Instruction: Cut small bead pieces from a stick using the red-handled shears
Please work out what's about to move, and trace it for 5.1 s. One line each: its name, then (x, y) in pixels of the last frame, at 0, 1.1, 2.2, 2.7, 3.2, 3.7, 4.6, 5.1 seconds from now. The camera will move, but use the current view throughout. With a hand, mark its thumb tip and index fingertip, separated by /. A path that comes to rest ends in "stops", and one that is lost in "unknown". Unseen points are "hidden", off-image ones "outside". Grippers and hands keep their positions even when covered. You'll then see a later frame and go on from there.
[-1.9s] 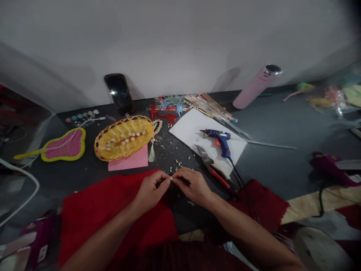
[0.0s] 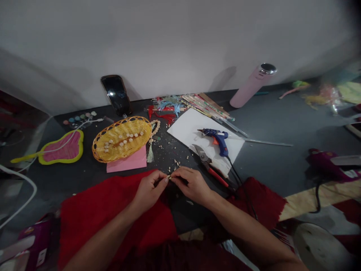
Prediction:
red-handled shears: (210, 165) (207, 163) (192, 172) (194, 151) (201, 151) (194, 151) (191, 152) (196, 154)
short wooden stick: (169, 177) (159, 170) (158, 166) (159, 167) (163, 169) (165, 175) (165, 180) (162, 172)
left hand: (167, 178)/(169, 181) (158, 167)/(159, 169) (157, 167)/(159, 167) (158, 167)/(160, 168) (161, 171)/(163, 171) (165, 178)/(167, 179) (165, 180)/(167, 183) (161, 173)/(163, 176)
right hand: (174, 179)/(170, 179) (209, 172)/(214, 171) (194, 176)/(193, 167) (190, 167)/(191, 159) (194, 162)/(197, 157) (190, 163)/(191, 158) (192, 160)/(190, 156) (197, 163)/(193, 163)

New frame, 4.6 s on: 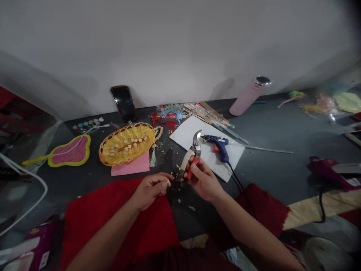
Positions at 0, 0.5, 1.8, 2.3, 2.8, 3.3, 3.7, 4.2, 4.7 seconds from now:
red-handled shears: (193, 156) (197, 158) (174, 174) (173, 175) (173, 176) (174, 178) (174, 178) (175, 180) (176, 175)
short wooden stick: (168, 183) (165, 176) (151, 164) (151, 165) (151, 167) (151, 168) (150, 168) (150, 171) (155, 167)
left hand: (167, 183)/(170, 186) (163, 177)/(166, 180) (152, 166)/(153, 167) (153, 167)/(153, 171) (154, 167)/(154, 172) (155, 170)/(156, 175) (155, 171)/(156, 175) (156, 173)/(154, 177) (155, 169)/(156, 168)
right hand: (193, 164)/(192, 160) (198, 167)/(194, 167) (190, 184)/(177, 177) (187, 185)/(176, 178) (187, 185)/(176, 179) (185, 186)/(175, 168) (185, 184)/(175, 170) (187, 184)/(174, 169) (187, 181)/(176, 166)

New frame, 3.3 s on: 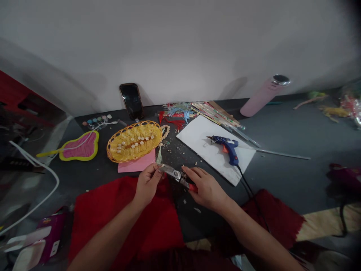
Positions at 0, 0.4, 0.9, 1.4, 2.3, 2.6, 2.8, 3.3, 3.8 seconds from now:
left hand: (162, 169)/(163, 174) (162, 170)/(163, 175) (163, 173)/(161, 176) (163, 169)/(163, 168) (162, 171)/(162, 175) (164, 172)/(163, 174) (164, 172)/(163, 176) (164, 172)/(162, 176) (166, 176)/(163, 180)

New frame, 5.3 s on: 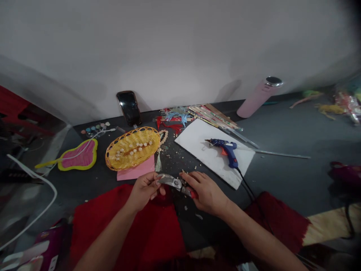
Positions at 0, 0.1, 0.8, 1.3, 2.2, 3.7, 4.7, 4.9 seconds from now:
left hand: (162, 180)/(161, 184) (162, 180)/(161, 183) (163, 181)/(162, 184) (162, 180)/(162, 183) (162, 180)/(163, 184) (164, 181)/(161, 183) (161, 189)/(161, 191) (162, 185)/(162, 188)

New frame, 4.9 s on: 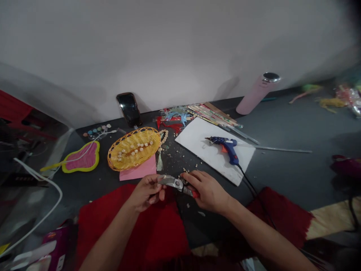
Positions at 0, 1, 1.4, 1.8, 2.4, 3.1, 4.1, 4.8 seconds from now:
red-handled shears: (183, 187) (182, 185) (183, 177) (186, 172) (190, 166) (188, 172) (182, 170) (181, 169)
short wooden stick: (161, 179) (158, 176) (171, 182) (169, 178) (169, 178) (167, 186) stops
left hand: (163, 183)/(164, 187) (165, 180)/(163, 182) (169, 180)/(169, 183) (168, 177)/(169, 179) (172, 182)/(173, 182) (128, 153)/(130, 146) (86, 128)/(87, 127) unknown
right hand: (194, 189)/(181, 176) (193, 188)/(182, 176) (196, 183)/(185, 170) (193, 179)/(187, 166) (196, 171)/(193, 159) (193, 176)/(191, 166) (190, 174)/(187, 171) (188, 170)/(184, 168)

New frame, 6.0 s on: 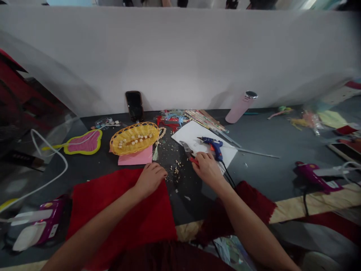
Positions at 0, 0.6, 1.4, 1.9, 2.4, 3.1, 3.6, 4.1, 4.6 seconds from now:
short wooden stick: (166, 175) (170, 167) stops
left hand: (165, 176)/(167, 177) (167, 167)/(170, 169) (169, 166)/(171, 167) (170, 166)/(170, 170) stops
right hand: (195, 161)/(195, 159) (180, 161)/(175, 162) (177, 169)/(174, 171) (175, 167)/(173, 166) (175, 169)/(173, 164) (174, 168)/(172, 169) (177, 167)/(174, 166) (174, 167)/(169, 167) (174, 167)/(171, 167)

